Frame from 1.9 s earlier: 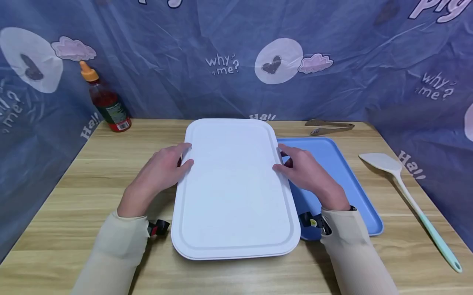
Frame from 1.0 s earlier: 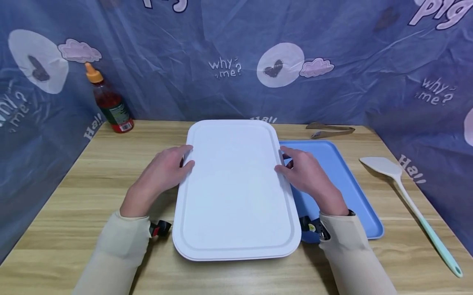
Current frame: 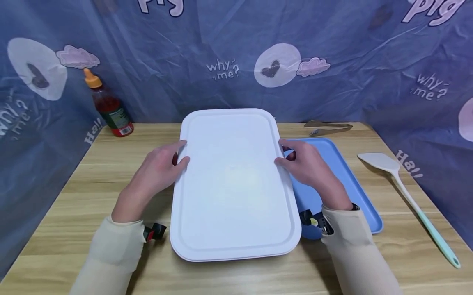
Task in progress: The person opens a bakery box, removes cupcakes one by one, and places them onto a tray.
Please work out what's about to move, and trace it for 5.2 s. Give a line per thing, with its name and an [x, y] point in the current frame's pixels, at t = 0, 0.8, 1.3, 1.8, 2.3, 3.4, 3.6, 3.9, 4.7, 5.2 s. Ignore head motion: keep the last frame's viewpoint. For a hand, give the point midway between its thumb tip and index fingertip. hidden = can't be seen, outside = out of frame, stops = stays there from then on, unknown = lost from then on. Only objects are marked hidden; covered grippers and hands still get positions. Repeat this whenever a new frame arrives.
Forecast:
white rectangular box lid: [233, 180] [198, 195] [171, 207] [149, 214] [125, 221] [109, 223] [110, 222] [106, 223] [105, 225] [109, 226]
left hand: [189, 151] [155, 162] [128, 175] [107, 183] [87, 187] [65, 191] [68, 189] [67, 191] [69, 197] [75, 201]
right hand: [282, 152] [255, 165] [231, 171] [210, 180] [192, 193] [169, 195] [169, 196] [166, 201] [142, 213] [145, 217]

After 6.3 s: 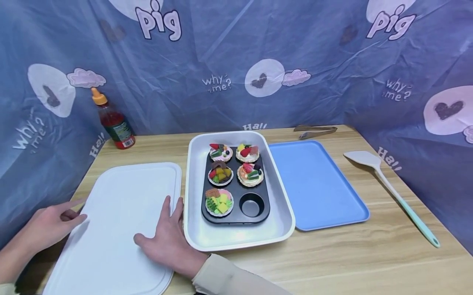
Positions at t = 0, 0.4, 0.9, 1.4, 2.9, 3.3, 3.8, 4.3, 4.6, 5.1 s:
left hand: [82, 209] [79, 208] [115, 190] [167, 169] [203, 174] [200, 173] [195, 172] stops
right hand: [156, 215] [147, 217] [149, 210] [193, 185] [230, 148] [224, 145] [221, 146] [219, 149] stops

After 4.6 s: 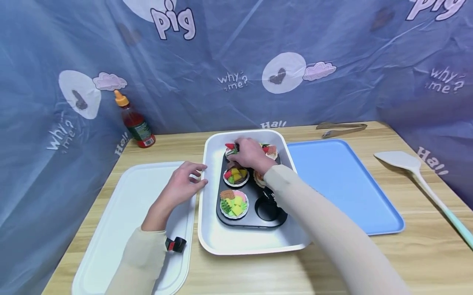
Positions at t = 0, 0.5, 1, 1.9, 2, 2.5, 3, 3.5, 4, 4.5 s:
pink-frosted cupcake with strawberry and green topping: [234, 152] [233, 152] [232, 152] [233, 152] [232, 152] [233, 152] [234, 146] [234, 147] [235, 146] [240, 145]
right hand: [235, 151] [235, 150] [235, 150] [236, 149] [235, 149] [237, 149] [238, 140] [237, 141] [238, 141] [243, 138]

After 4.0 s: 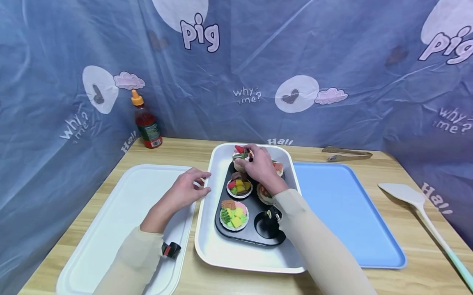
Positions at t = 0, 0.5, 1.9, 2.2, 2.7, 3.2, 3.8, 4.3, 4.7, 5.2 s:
pink-frosted cupcake with strawberry and green topping: [242, 158] [248, 157] [291, 157] [303, 154] [313, 156] [313, 161] [311, 166] [310, 168] stops
right hand: [244, 153] [250, 151] [292, 151] [302, 150] [312, 150] [315, 156] [311, 161] [310, 164] stops

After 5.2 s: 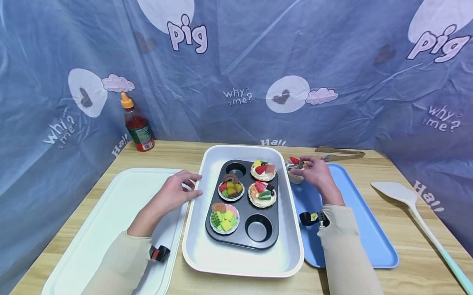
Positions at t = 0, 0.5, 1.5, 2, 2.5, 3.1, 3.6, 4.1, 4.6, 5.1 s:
right hand: [302, 165] [305, 160] [279, 150] [270, 153] unknown

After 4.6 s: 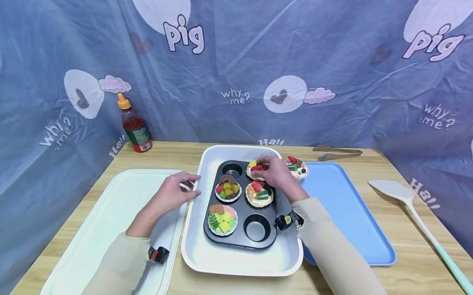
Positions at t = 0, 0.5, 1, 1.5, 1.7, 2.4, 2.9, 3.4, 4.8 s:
cream cupcake with strawberry and yellow fruit: [259, 170] [258, 171] [258, 171] [257, 171] [258, 171] [258, 171] [258, 169] [257, 168] [298, 155]
right hand: [259, 167] [259, 168] [258, 169] [258, 168] [258, 168] [257, 168] [258, 165] [258, 165] [304, 148]

